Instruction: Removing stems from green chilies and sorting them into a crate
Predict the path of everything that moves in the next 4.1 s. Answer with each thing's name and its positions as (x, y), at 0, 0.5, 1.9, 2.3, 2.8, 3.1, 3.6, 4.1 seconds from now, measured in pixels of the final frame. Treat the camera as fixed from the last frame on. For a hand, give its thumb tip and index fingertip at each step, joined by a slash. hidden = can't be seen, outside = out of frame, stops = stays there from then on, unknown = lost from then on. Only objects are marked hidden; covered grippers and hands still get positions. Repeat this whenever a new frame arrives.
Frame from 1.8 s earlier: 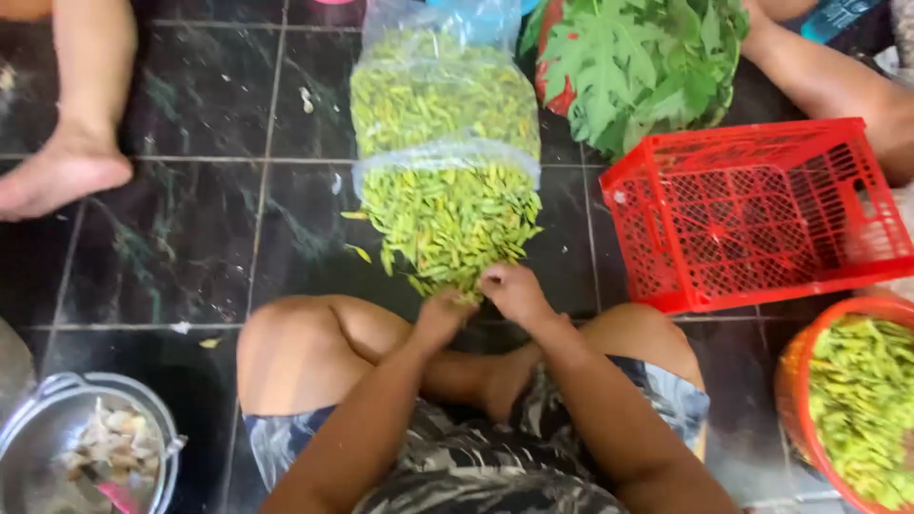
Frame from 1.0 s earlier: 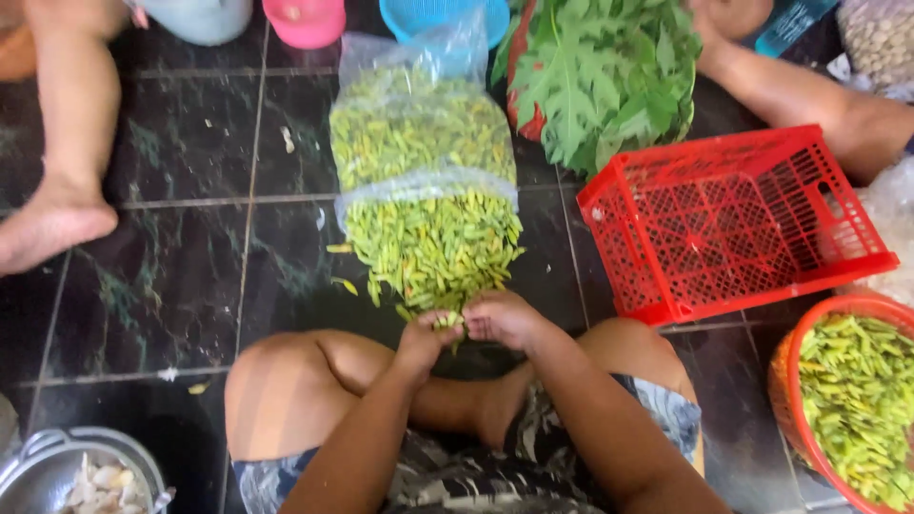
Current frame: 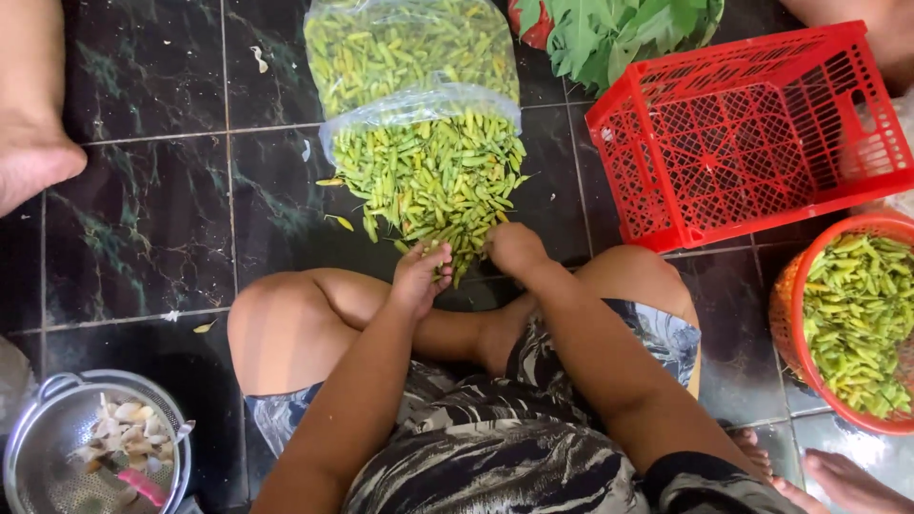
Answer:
left hand: (448, 246)/(444, 246) (454, 254)/(445, 251) (460, 259)/(452, 257) (453, 259)/(445, 252) (461, 259)/(458, 252) (455, 248)/(447, 238) (464, 262)/(448, 248) (453, 254)/(436, 240)
right hand: (484, 246)/(490, 250) (478, 267)/(481, 265) (465, 256)/(468, 252) (461, 245)/(467, 252) (467, 241)/(471, 251) (466, 224)/(467, 227) (460, 249)/(460, 241) (466, 252)/(465, 246)

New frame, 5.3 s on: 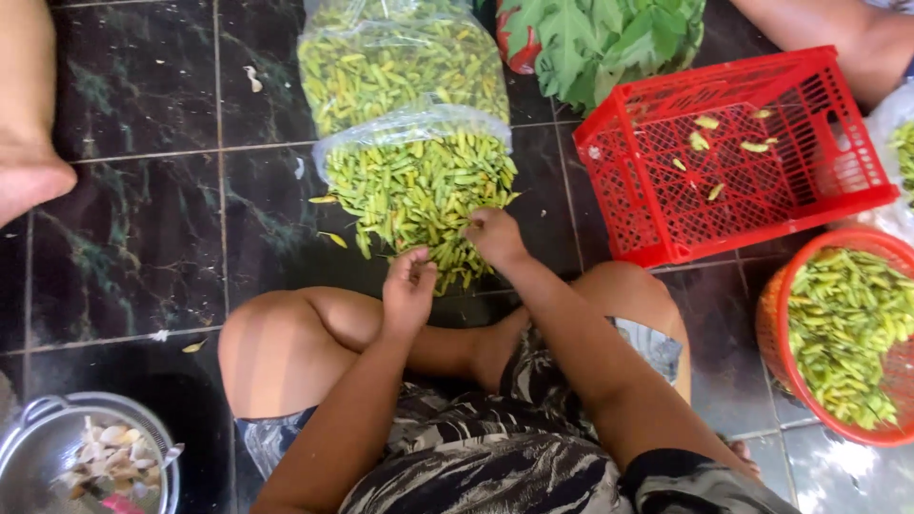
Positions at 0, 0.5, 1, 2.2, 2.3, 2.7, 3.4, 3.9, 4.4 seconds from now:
handful of green chilies: hidden (446, 257) (427, 269) (427, 271) (429, 273) (438, 268) (426, 268) (442, 275) (427, 272)
left hand: (431, 266)/(426, 252) (448, 267)/(441, 259) (431, 268)/(433, 260) (425, 264)/(432, 263) (425, 261)/(432, 260) (452, 268)/(443, 260) (427, 261)/(429, 253) (456, 279)/(451, 276) (425, 263)/(433, 260)
right hand: (463, 228)/(473, 215) (453, 249)/(456, 247) (459, 237)/(455, 232) (464, 258)/(464, 259) (467, 251)/(470, 257) (450, 255)/(448, 252) (472, 269)/(477, 265) (450, 269)/(458, 270) (456, 273)/(457, 272)

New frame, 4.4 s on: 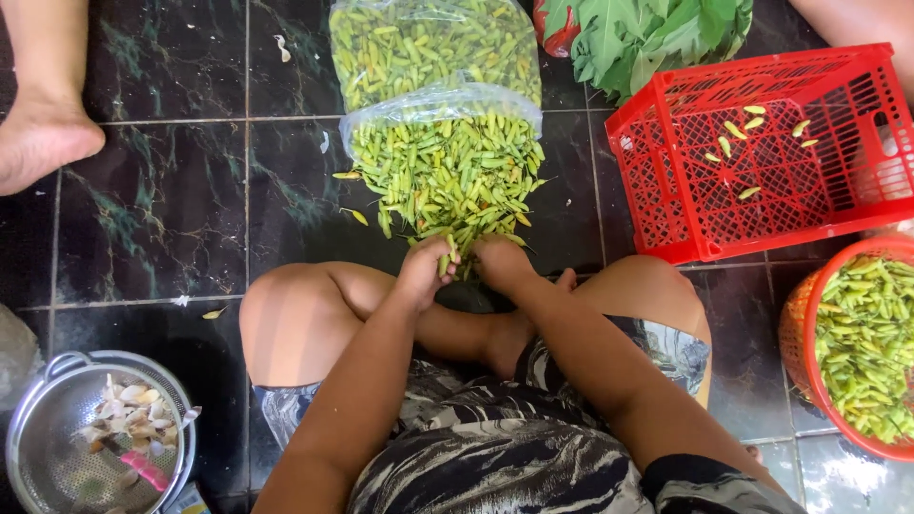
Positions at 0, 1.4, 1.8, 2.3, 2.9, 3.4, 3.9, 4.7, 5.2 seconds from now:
handful of green chilies: (448, 256) (440, 256) (461, 253) (440, 247) (445, 258) (431, 248) (445, 249) (446, 251) (455, 251)
left hand: (447, 246)/(454, 244) (451, 248)/(448, 239) (477, 265)/(467, 252) (456, 252)/(450, 242) (449, 239)/(449, 240) (454, 248)/(448, 242) (466, 252)/(457, 250) (469, 260)/(460, 258) (471, 264)/(466, 265)
right hand: (476, 258)/(477, 257) (480, 266)/(478, 268) (474, 238)/(479, 244) (472, 247)/(475, 253) (476, 251)/(481, 255) (481, 259)/(487, 256) (477, 253)/(485, 263) (480, 259)/(476, 253) (469, 245)/(470, 256)

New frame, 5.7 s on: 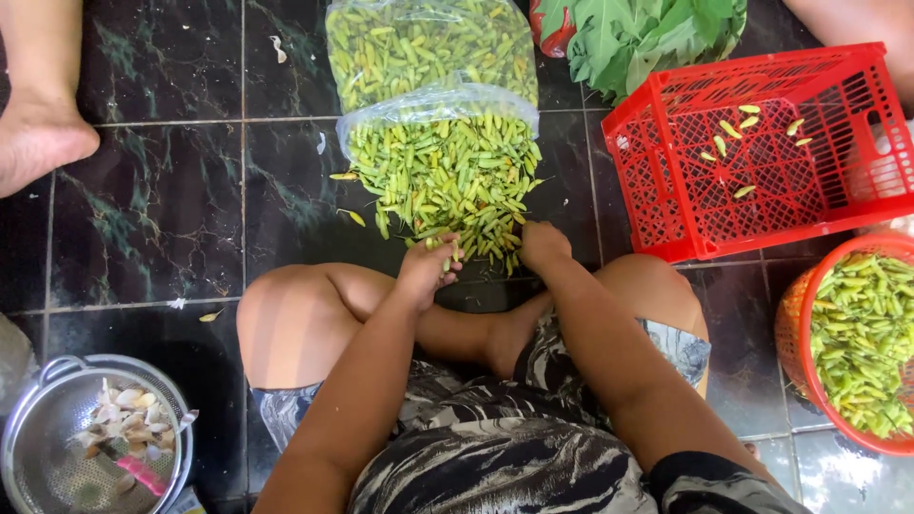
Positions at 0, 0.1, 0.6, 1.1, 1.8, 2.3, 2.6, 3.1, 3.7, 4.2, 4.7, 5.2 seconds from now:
right hand: (527, 243)/(530, 243) (528, 242)/(532, 244) (472, 253)/(469, 251) (522, 258)/(531, 256) (513, 240)/(522, 244) (466, 258)/(463, 258) (503, 247)/(497, 247) (507, 241)/(515, 239) (473, 251)/(470, 252) (495, 258)/(509, 259) (476, 255)/(476, 249) (506, 273)/(520, 270)

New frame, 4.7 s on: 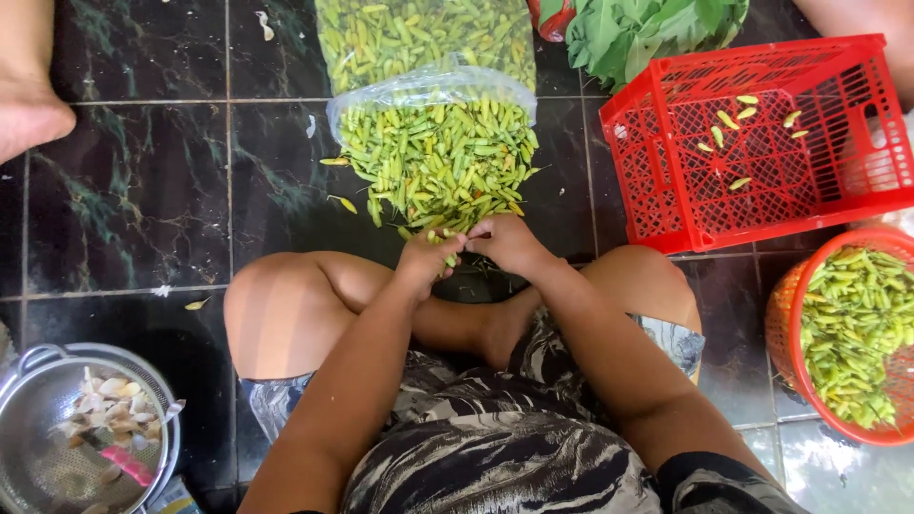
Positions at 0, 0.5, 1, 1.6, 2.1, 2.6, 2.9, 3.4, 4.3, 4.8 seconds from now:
handful of green chilies: (447, 247) (446, 258) (460, 255) (446, 257) (454, 255) (469, 256) (469, 235) (531, 237) (744, 189) (737, 173)
left hand: (462, 239)/(453, 239) (458, 236)/(450, 234) (465, 243)/(444, 241) (448, 232)/(444, 233) (458, 244)/(447, 243) (471, 250)/(457, 252) (446, 210)/(431, 209) (536, 269)/(512, 207) (441, 239)/(438, 215) (454, 244)/(445, 236)
right hand: (469, 246)/(470, 240) (498, 264)/(512, 261) (463, 248)/(465, 243) (489, 244)/(496, 250) (471, 235)/(481, 240) (464, 245)/(477, 240) (468, 219)/(454, 230) (479, 204)/(461, 214) (660, 135)/(700, 134) (502, 238)/(511, 241)

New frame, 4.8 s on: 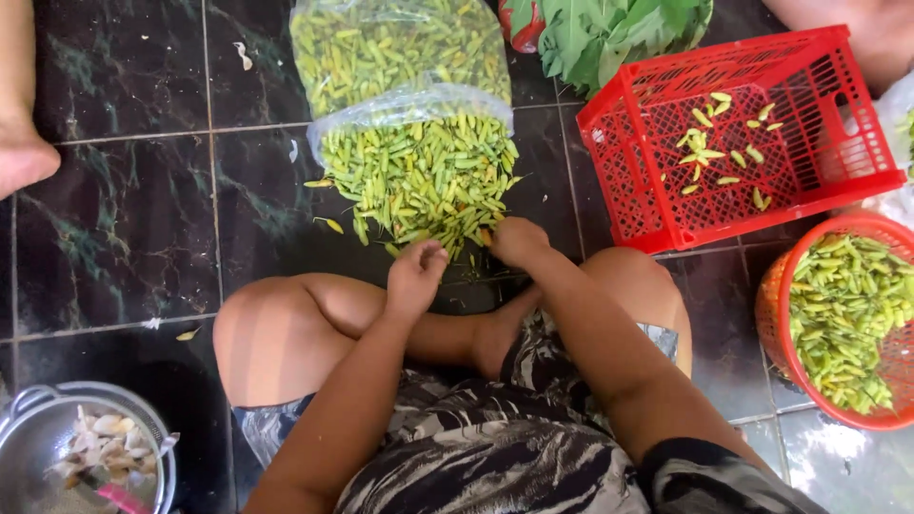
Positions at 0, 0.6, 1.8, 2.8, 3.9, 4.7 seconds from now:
handful of green and orange chilies: hidden (418, 247) (415, 252) (419, 260) (425, 264) (423, 268)
left hand: (444, 252)/(435, 245) (431, 250)/(431, 246) (415, 241)/(420, 232) (414, 243)/(422, 242) (425, 243)/(423, 243) (427, 246)/(429, 252)
right hand: (492, 244)/(502, 245) (464, 252)/(477, 252) (434, 279)/(439, 274) (463, 221)/(456, 201) (477, 258)/(482, 248) (459, 281)/(454, 289)

